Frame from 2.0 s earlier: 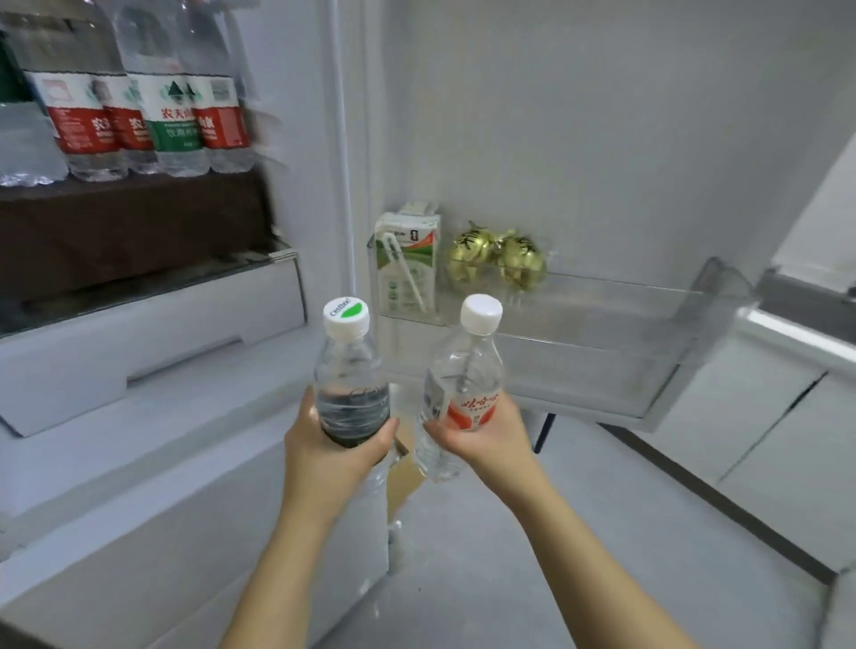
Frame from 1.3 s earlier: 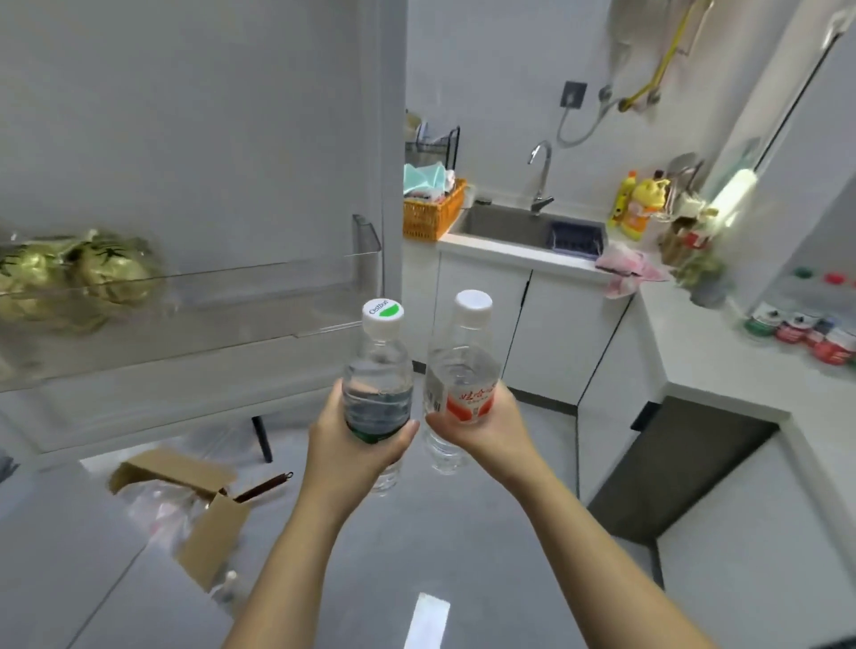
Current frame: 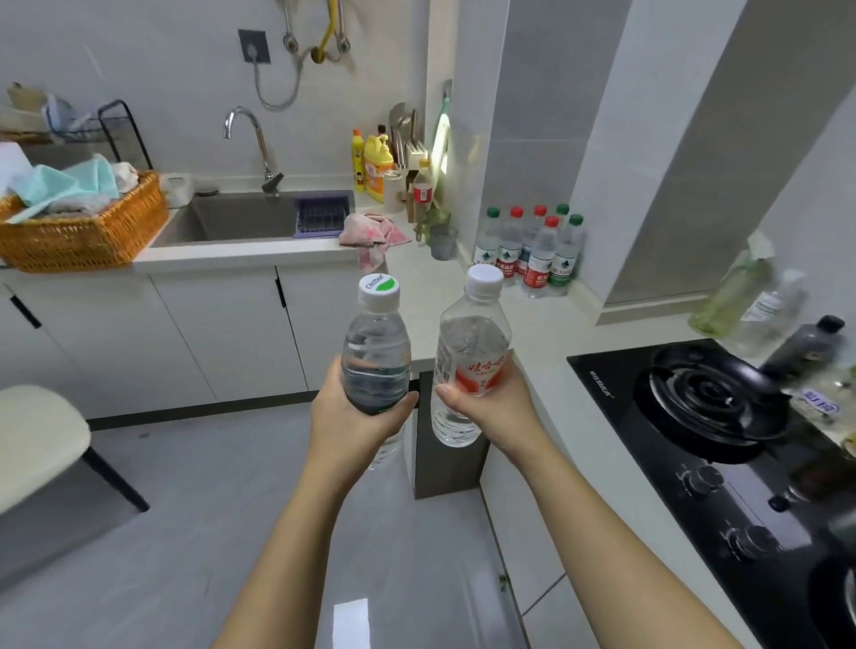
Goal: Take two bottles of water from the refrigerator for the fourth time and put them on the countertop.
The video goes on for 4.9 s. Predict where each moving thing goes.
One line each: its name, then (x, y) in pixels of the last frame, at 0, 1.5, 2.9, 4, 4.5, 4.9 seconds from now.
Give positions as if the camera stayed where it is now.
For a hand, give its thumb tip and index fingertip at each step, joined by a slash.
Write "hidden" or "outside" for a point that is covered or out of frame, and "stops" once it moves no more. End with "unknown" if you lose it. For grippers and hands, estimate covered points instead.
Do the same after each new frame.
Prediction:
small water bottle with white-green cap and dark green label: (376, 367) (471, 259) (490, 267) (495, 265) stops
small water bottle with white cap and red-white label: (471, 356) (513, 265) (522, 269) (522, 256) stops
left hand: (416, 399)/(383, 363) (483, 285)/(471, 258) (497, 289)/(483, 276) (500, 290)/(478, 263) (502, 285)/(486, 253) (475, 296)/(455, 266)
right hand: (437, 388)/(453, 352) (493, 281)/(510, 269) (503, 296)/(523, 290) (506, 289)/(520, 286) (510, 288)/(519, 287) (499, 295)/(511, 284)

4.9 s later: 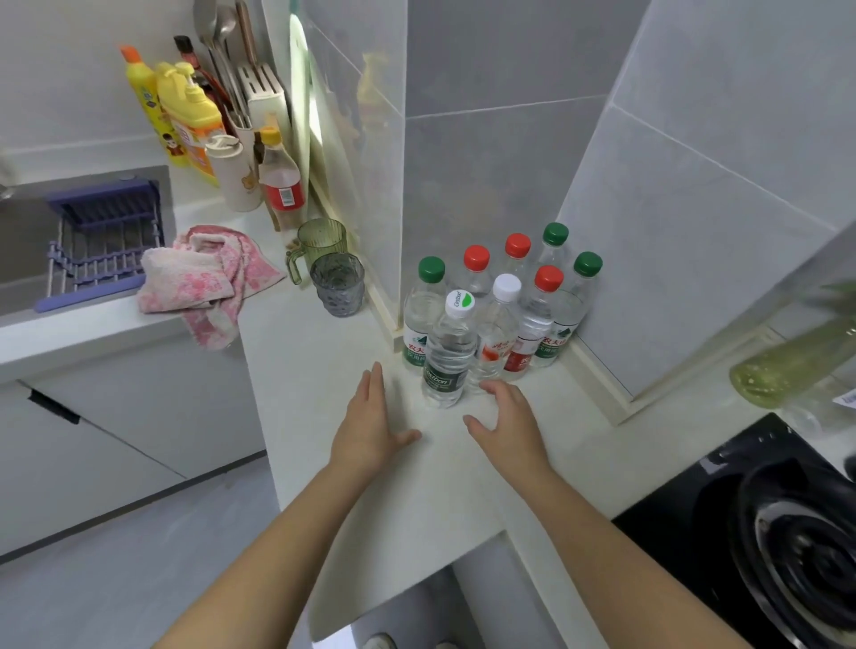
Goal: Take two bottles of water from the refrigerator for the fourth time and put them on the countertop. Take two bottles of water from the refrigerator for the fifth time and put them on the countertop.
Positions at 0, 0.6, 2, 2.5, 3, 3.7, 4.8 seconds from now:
left hand: (421, 432)/(373, 364) outside/(156, 615) unknown
right hand: (465, 419)/(480, 387) (320, 582)/(329, 481) unknown

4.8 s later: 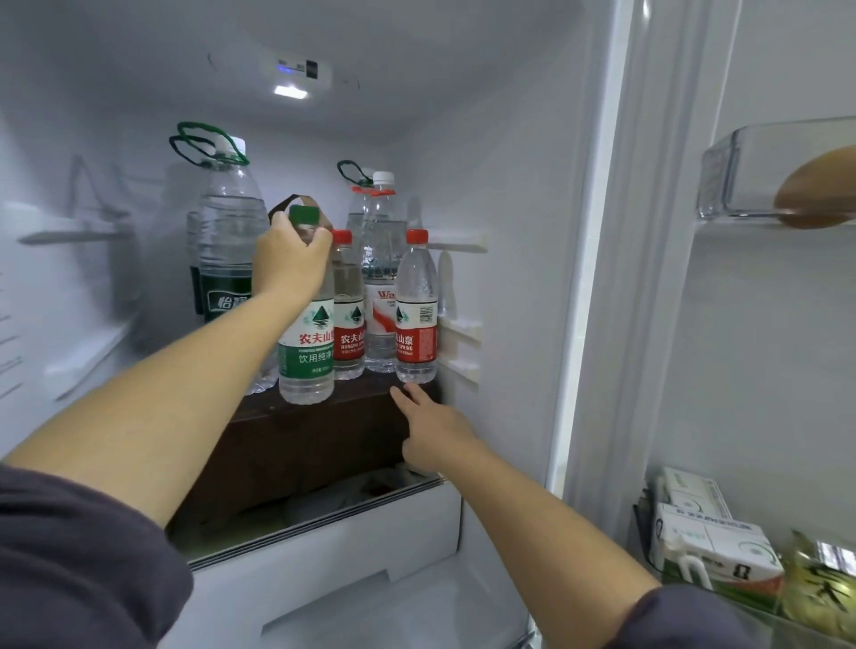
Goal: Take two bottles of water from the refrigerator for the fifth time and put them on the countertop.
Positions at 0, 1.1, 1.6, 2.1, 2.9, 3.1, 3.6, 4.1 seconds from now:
small water bottle with green cap and green-white label: (306, 310) (290, 329) (290, 324) (302, 328) outside hidden hidden hidden
small water bottle with red cap and red-white label: (416, 309) (413, 307) (397, 316) (412, 323) outside hidden hidden hidden
left hand: (317, 226)/(308, 233) (295, 244)/(288, 253) (320, 314)/(276, 290) (332, 337)/(295, 318) outside unknown
right hand: (416, 441)/(394, 383) (387, 295)/(426, 265) (360, 330)/(395, 306) (377, 338)/(411, 314) outside unknown

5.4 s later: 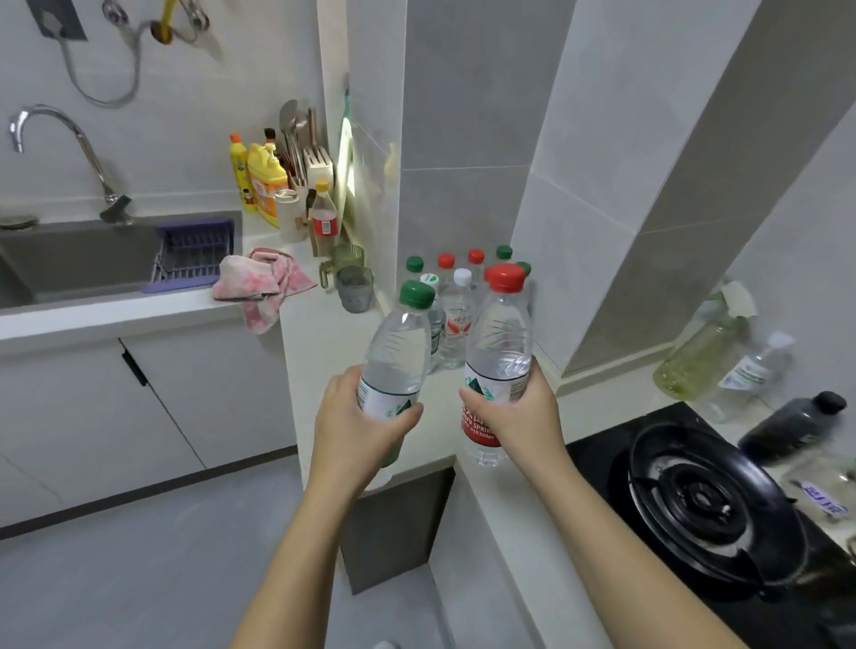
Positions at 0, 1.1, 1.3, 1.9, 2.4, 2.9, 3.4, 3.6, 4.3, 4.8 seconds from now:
small water bottle with green cap and green-white label: (395, 375) (437, 364) (439, 368) (484, 347) (495, 346) (500, 343) (496, 343) (496, 343) (496, 343) hidden
small water bottle with red cap and red-white label: (496, 367) (488, 352) (491, 351) (522, 337) (530, 334) (534, 326) (529, 323) (529, 323) hidden hidden
left hand: (419, 408)/(385, 375) (450, 386)/(439, 352) (448, 392)/(435, 372) (488, 369)/(474, 354) (489, 371)/(474, 366) (493, 366)/(477, 362) (444, 402)/(419, 364) (393, 414)/(370, 373) outside unknown
right hand: (459, 393)/(492, 354) (464, 382)/(486, 366) (465, 381)/(489, 375) (498, 367)/(521, 357) (513, 373)/(528, 369) (514, 371)/(528, 368) (481, 397)/(509, 377) (446, 402)/(471, 374) (202, 608)/(213, 515) unknown

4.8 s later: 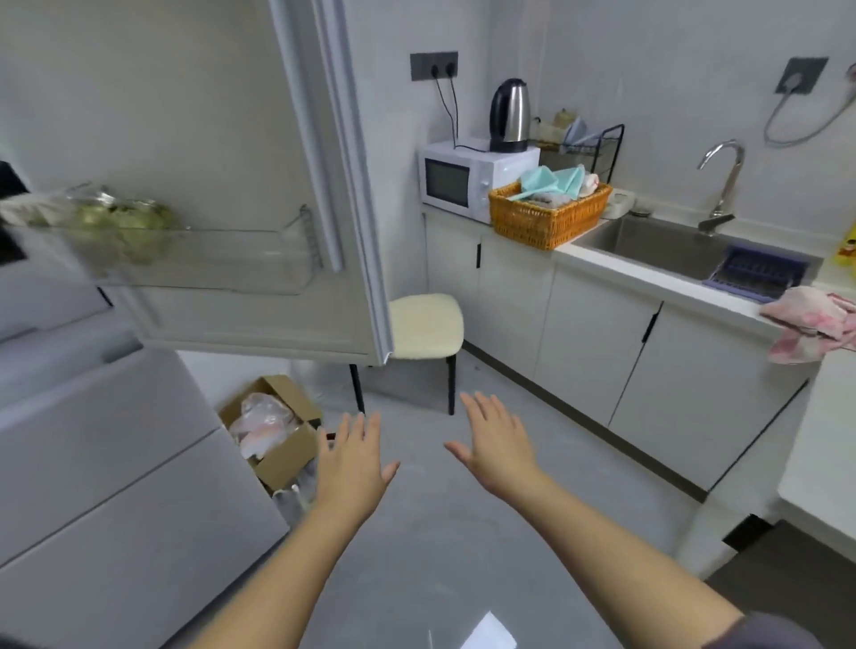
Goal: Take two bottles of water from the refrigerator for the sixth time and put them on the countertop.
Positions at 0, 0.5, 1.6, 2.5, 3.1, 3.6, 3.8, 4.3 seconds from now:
left hand: (399, 450)/(373, 402) (156, 452)/(129, 409) outside outside outside outside outside outside
right hand: (447, 437)/(466, 388) (209, 440)/(230, 388) outside outside outside outside outside outside

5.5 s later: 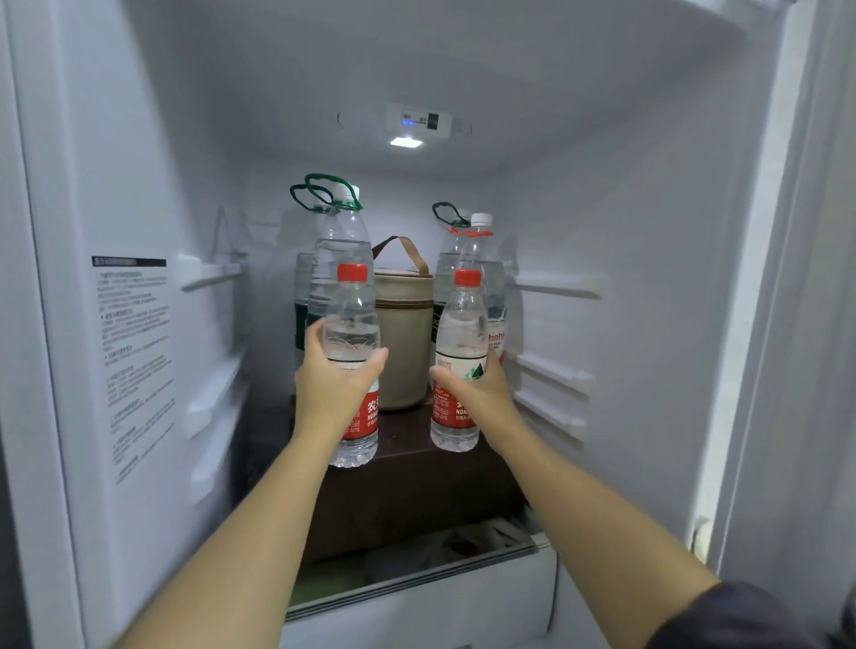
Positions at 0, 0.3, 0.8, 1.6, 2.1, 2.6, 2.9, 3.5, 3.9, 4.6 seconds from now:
small water bottle with red cap and red-white label: (352, 367) (351, 366) (438, 391) hidden hidden hidden hidden hidden hidden hidden
small water bottle with red cap and red-white label: (460, 361) (457, 361) (552, 378) hidden hidden hidden hidden hidden hidden hidden
left hand: (383, 348)/(340, 315) (379, 368)/(344, 352) (475, 401)/(423, 360) unknown
right hand: (428, 368)/(458, 341) (425, 390)/(454, 360) (510, 416)/(549, 384) unknown

